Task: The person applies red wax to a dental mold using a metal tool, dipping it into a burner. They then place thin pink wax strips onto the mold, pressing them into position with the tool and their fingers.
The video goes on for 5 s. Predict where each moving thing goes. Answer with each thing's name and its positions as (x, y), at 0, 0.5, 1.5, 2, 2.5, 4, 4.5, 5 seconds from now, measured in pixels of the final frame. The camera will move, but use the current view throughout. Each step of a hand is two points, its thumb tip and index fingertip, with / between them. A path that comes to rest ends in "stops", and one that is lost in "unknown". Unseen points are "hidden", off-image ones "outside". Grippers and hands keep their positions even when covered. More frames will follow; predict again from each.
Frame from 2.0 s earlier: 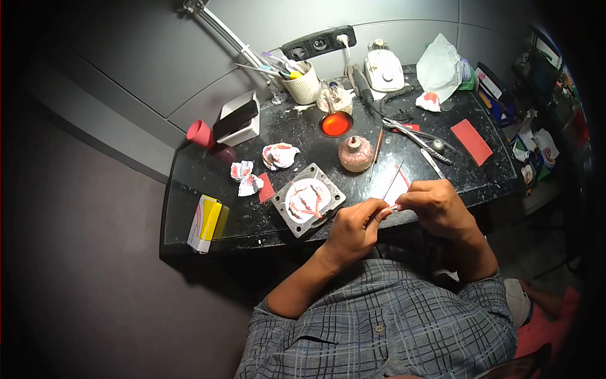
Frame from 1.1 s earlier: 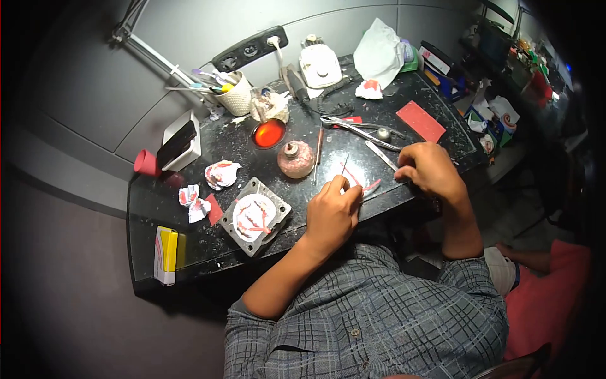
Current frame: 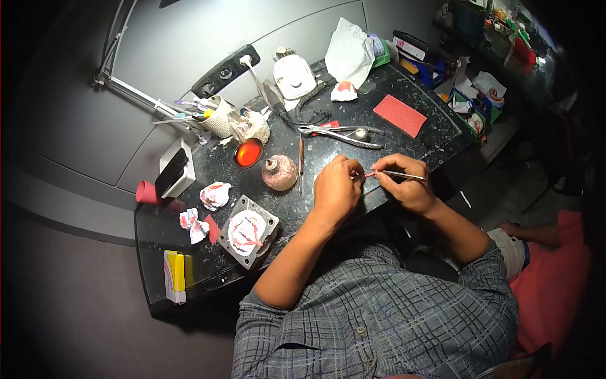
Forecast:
flat metal wax knife: (400, 174) (394, 181) (399, 137) (367, 162) hidden (359, 168) (386, 157) (284, 177)
short pink wax piece: hidden hidden hidden (223, 226) (233, 230) (261, 230) stops
left hand: (363, 177)/(361, 173) (362, 174)/(355, 172) (342, 179)/(342, 172) (220, 225)/(220, 226) (241, 247)/(232, 233) (273, 246)/(254, 232) (274, 254)/(251, 233) (285, 258)/(259, 238)
right hand: (379, 171)/(380, 166) (379, 177)/(379, 173) (402, 143)/(407, 150) (378, 174)/(376, 168) (324, 188)/(319, 181) (292, 200)/(288, 187) (405, 153)/(405, 151) (290, 183)/(290, 184)

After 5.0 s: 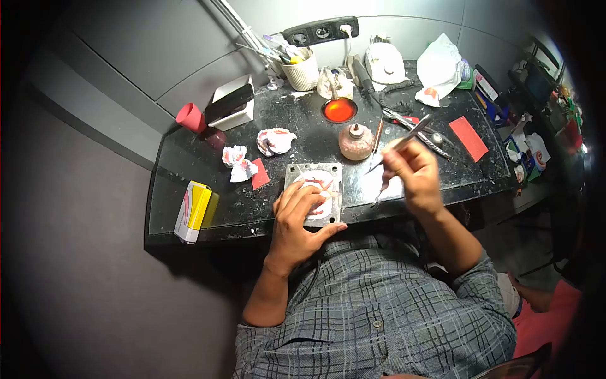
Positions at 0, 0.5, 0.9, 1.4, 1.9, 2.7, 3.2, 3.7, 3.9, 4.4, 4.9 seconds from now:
flat metal wax knife: (402, 142) (358, 213) (365, 201) (361, 208) (364, 206) (371, 193) (359, 209) (360, 206) (358, 211) (358, 219) (358, 222)
right hand: (388, 152)/(383, 153) (344, 205)/(341, 191) (346, 198)/(345, 187) (341, 198)/(340, 192) (343, 198)/(341, 191) (360, 176)/(354, 162) (340, 195)/(330, 180) (341, 195)/(332, 181) (339, 200)/(329, 184) (340, 208)/(321, 184) (340, 210)/(322, 187)

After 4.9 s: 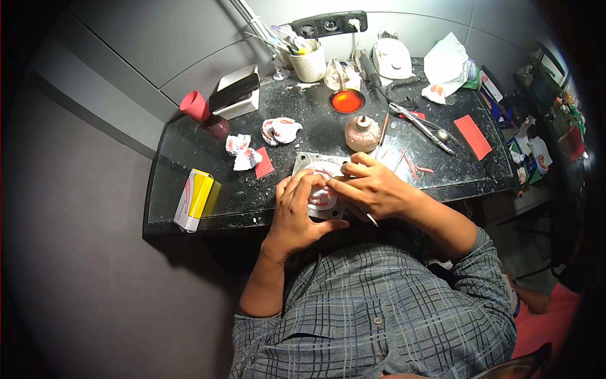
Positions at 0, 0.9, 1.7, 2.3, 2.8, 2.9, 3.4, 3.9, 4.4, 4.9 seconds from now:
metal dental flask with white plaster mold: (320, 185) (325, 185) (320, 171) (315, 172) (322, 173) (323, 172) (321, 175) stops
flat metal wax knife: (365, 211) (461, 147) (467, 145) (467, 145) (467, 145) (467, 144) (468, 141) (462, 137) (472, 151) (472, 151)
thin metal wax spatula: (401, 161) (401, 161) (401, 161) (401, 161) (401, 161) (401, 161) (401, 161) (401, 161) (400, 166) (413, 88)
thin pink wax strip: (425, 170) (425, 170) (424, 161) (368, 212) (404, 172) stops
short pink wax piece: (325, 174) (339, 169) (339, 169) (339, 169) hidden hidden hidden hidden hidden hidden
left hand: (345, 222)/(325, 179) (342, 226)/(322, 175) (342, 204)/(321, 160) (360, 213)/(361, 208) (342, 191)/(313, 151) (333, 191)/(303, 147) (328, 200)/(304, 157) (329, 202)/(305, 162) stops
right hand: (344, 201)/(328, 177) (457, 141)/(463, 139) (429, 166)/(427, 157) (381, 209)/(377, 204) (425, 153)/(432, 141) (455, 141)/(464, 135) (469, 143)/(474, 145) (458, 134)/(461, 131) (404, 164)/(399, 161) (425, 109)/(415, 102)

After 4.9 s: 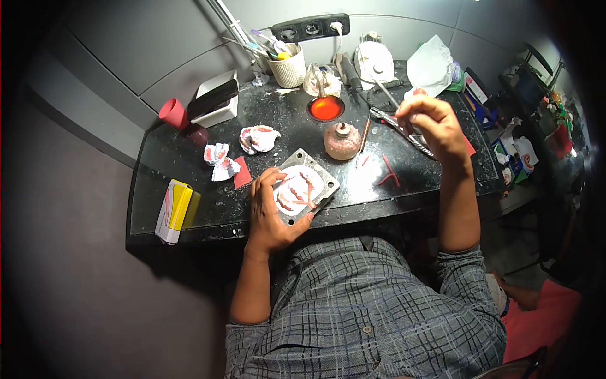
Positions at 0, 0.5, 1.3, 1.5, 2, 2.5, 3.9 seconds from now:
thin metal wax spatula: (393, 100) (406, 82) (387, 96) (384, 105) (382, 111) (350, 154) (378, 105)
left hand: (307, 213)/(283, 173) (310, 213)/(282, 177) (311, 212)/(286, 189) (311, 204)/(288, 181) stops
right hand: (407, 116)/(396, 109) (397, 84)/(391, 78) (389, 88)/(382, 91) (389, 95)/(385, 98) (383, 105)/(383, 102) (340, 164)/(339, 159) (374, 105)/(372, 101)

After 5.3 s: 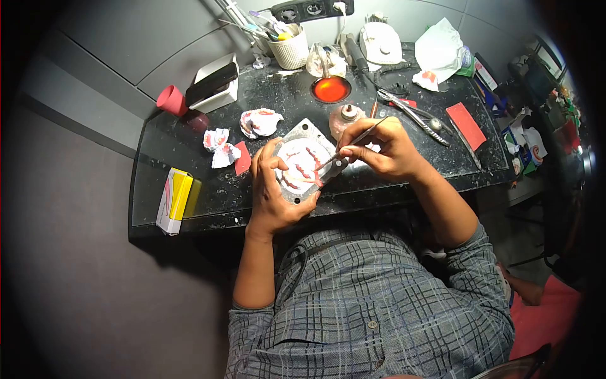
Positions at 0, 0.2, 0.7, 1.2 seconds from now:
left hand: (315, 190)/(285, 160) (312, 188)/(285, 161) (312, 190)/(308, 162) (313, 190)/(307, 162)
right hand: (343, 149)/(346, 144) (344, 150)/(346, 145) (359, 133)/(358, 126) (360, 134)/(359, 128)

